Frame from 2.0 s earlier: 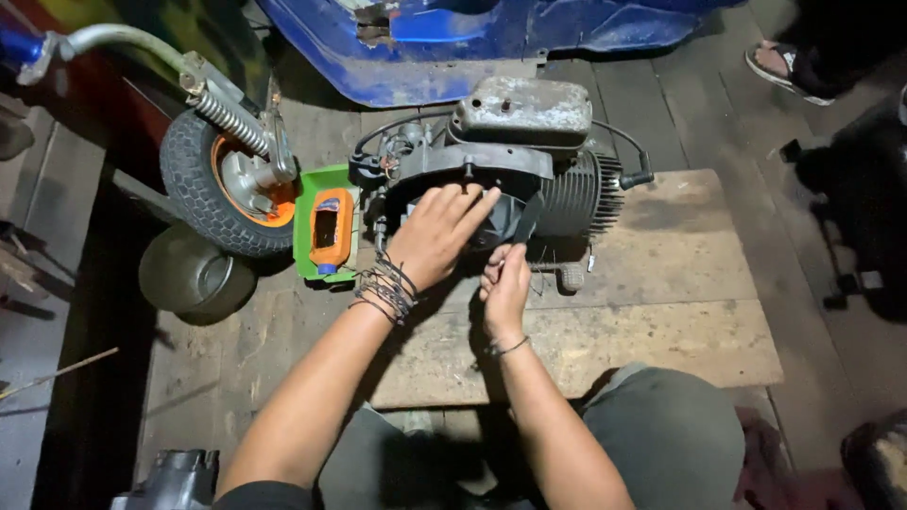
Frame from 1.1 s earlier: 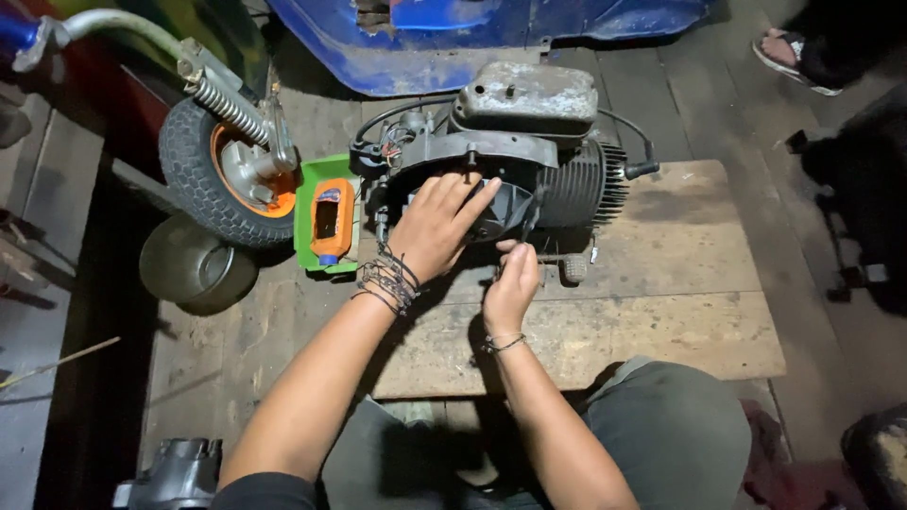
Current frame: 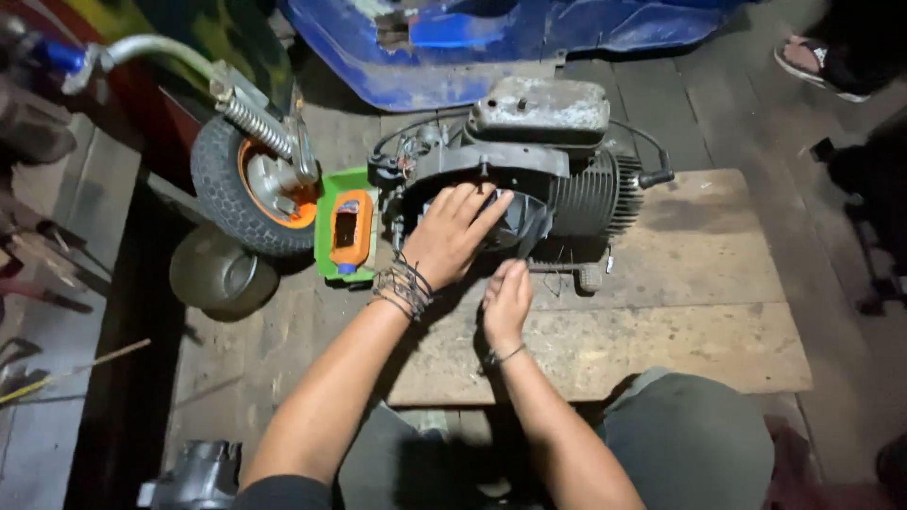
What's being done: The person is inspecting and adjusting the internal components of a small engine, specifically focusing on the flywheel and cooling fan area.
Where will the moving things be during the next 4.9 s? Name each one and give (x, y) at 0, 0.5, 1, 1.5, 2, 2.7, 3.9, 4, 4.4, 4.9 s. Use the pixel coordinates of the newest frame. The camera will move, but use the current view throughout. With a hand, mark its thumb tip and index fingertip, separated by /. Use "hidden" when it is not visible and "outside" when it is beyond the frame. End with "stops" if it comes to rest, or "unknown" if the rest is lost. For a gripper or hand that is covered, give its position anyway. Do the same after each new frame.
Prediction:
flat black metal tool: (529, 237) (533, 233) (533, 235) (533, 228) (525, 236) (528, 232) (520, 236) (520, 236) (520, 236) (509, 248)
right hand: (526, 264)/(498, 275) (530, 258)/(502, 273) (532, 259)/(504, 271) (533, 254)/(503, 266) (520, 262)/(494, 274) (526, 255)/(496, 268) (518, 261)/(492, 276) (515, 262)/(492, 278) (518, 260)/(493, 277) (502, 272)/(485, 290)

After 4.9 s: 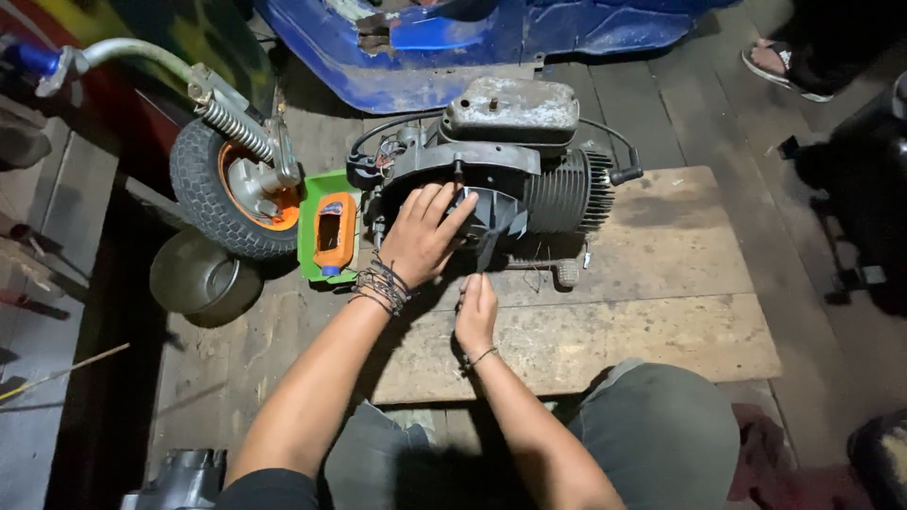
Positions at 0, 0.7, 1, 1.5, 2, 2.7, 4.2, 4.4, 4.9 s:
flat black metal tool: (486, 251) (502, 239) (507, 237) (498, 246) (490, 252) (489, 249) (545, 188) (533, 174) (434, 170)
finned flywheel cooling fan: (461, 222) (463, 223) (463, 223) (463, 223) (463, 223) (463, 223) (463, 223) (463, 223) (483, 209)
left hand: (463, 232)/(474, 194) (465, 236)/(476, 197) (466, 236)/(477, 197) (466, 235)/(477, 197) (463, 234)/(478, 196) (465, 233)/(477, 192) (474, 239)/(488, 187) (473, 222)/(492, 176) (427, 221)/(422, 168)
right hand: (480, 275)/(464, 292) (504, 261)/(475, 273) (507, 260)/(477, 272) (493, 268)/(467, 281) (487, 271)/(462, 285) (483, 276)/(469, 285) (539, 227)/(532, 222) (504, 216)/(509, 202) (406, 225)/(398, 214)

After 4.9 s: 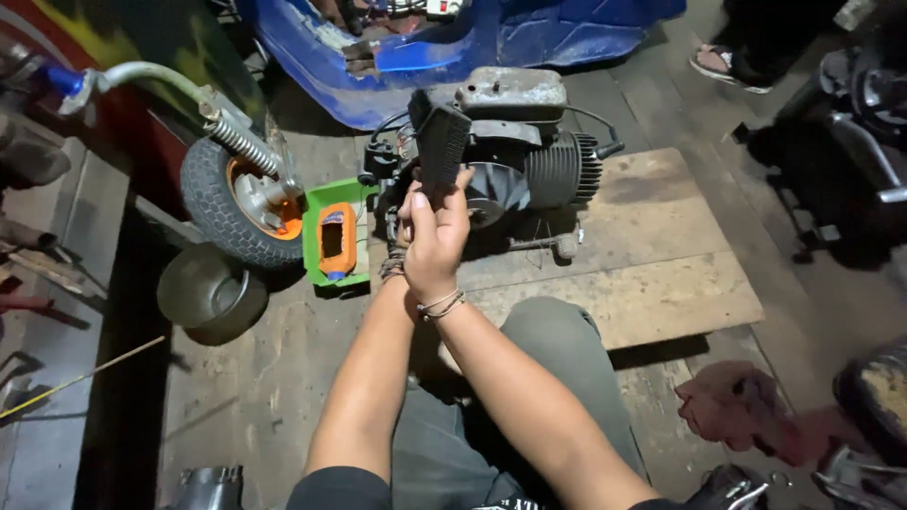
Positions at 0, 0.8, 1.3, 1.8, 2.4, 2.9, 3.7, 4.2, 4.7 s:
flat black metal tool: (441, 146) (480, 194) (472, 210) (480, 201) (491, 237) (493, 247) (490, 231) (489, 227) (492, 258)
finned flywheel cooling fan: (475, 195) (461, 199) (453, 213) (469, 202) (463, 206) (456, 232) (455, 219) stops
left hand: (425, 216)/(418, 170) (440, 220)/(447, 173) (437, 225)/(422, 182) (453, 214)/(434, 176) (472, 224)/(470, 183) (464, 247)/(450, 210) (455, 238)/(430, 212) (453, 239)/(436, 217) (460, 238)/(450, 210)
right hand: (420, 193)/(413, 185) (480, 222)/(477, 216) (473, 238)/(466, 239) (479, 229)/(468, 232) (481, 259)/(470, 272) (492, 269)/(486, 272) (495, 249)/(491, 262) (496, 246)/(493, 259) (500, 276)/(481, 287)

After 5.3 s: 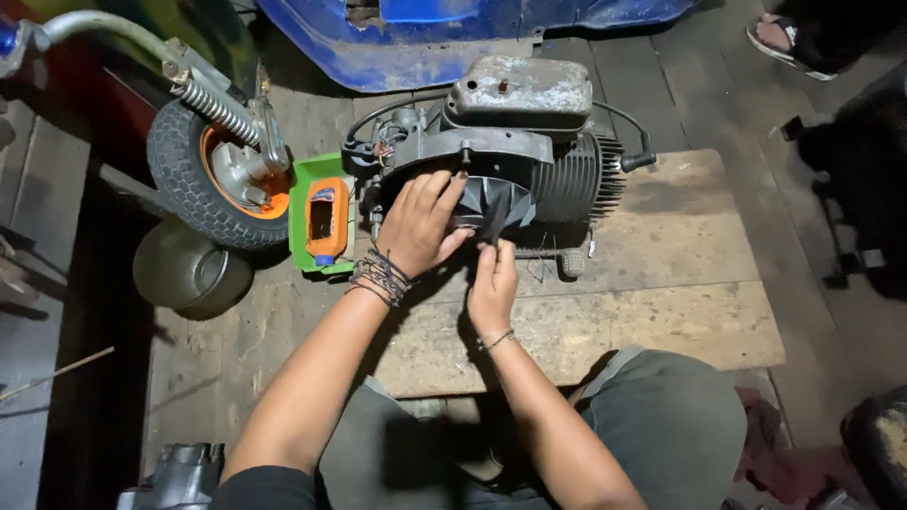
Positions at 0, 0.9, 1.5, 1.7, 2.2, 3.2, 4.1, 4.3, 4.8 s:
flat black metal tool: (497, 218) (493, 228) (493, 241) (490, 203) (496, 204) (522, 199) (508, 218) (501, 216) (512, 210)
right hand: (491, 248)/(478, 245) (480, 262)/(484, 251) (494, 273)/(469, 289) (502, 230)/(469, 256) (511, 224)/(494, 265) (516, 233)/(504, 236) (519, 249)/(506, 250) (509, 247)/(504, 247) (519, 240)/(514, 243)

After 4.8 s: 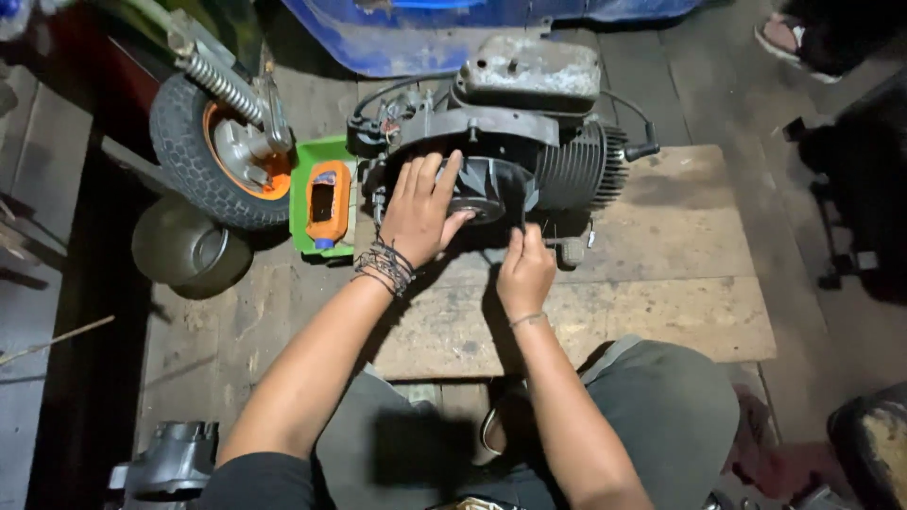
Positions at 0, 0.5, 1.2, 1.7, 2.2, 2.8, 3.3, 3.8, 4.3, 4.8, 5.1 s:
flat black metal tool: (513, 201) (516, 207) (505, 183) (498, 195) (504, 202) (507, 219) (500, 204) (515, 193) (513, 189) (522, 204) (536, 184)
right hand: (518, 231)/(514, 234) (517, 237)/(514, 241) (516, 214)/(497, 229) (499, 224)/(491, 250) (500, 230)/(493, 261) (498, 240)/(490, 267) (496, 227)/(490, 256) (523, 224)/(515, 227) (518, 226)/(513, 235) (524, 233)/(509, 239) (540, 219)/(537, 200)

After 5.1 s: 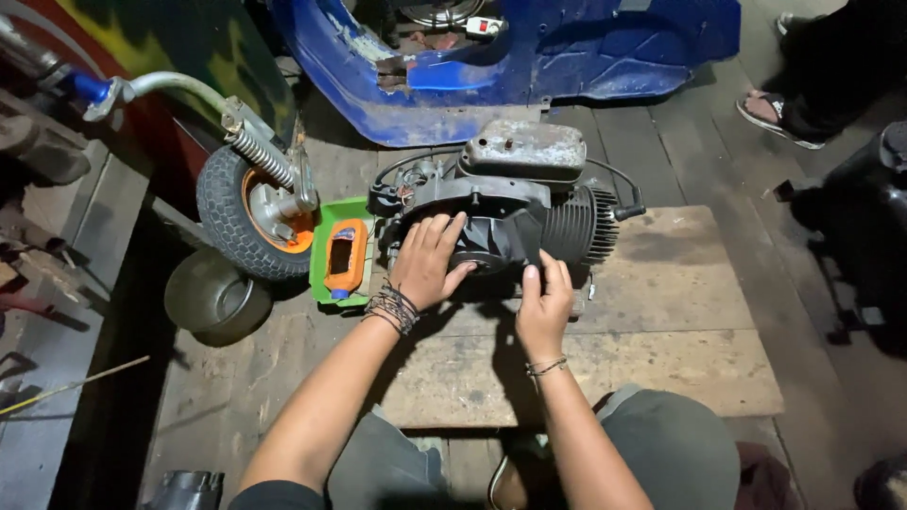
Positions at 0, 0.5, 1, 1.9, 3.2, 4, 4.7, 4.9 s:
flat black metal tool: (529, 238) (515, 259) (514, 259) (513, 255) (508, 251) (506, 250) (513, 269) (513, 267)
right hand: (532, 268)/(530, 252) (519, 285)/(518, 273) (516, 285)/(516, 272) (517, 285)/(514, 273) (512, 282)/(506, 272) (510, 284)/(505, 281) (509, 296)/(503, 303) (507, 292)/(501, 301)

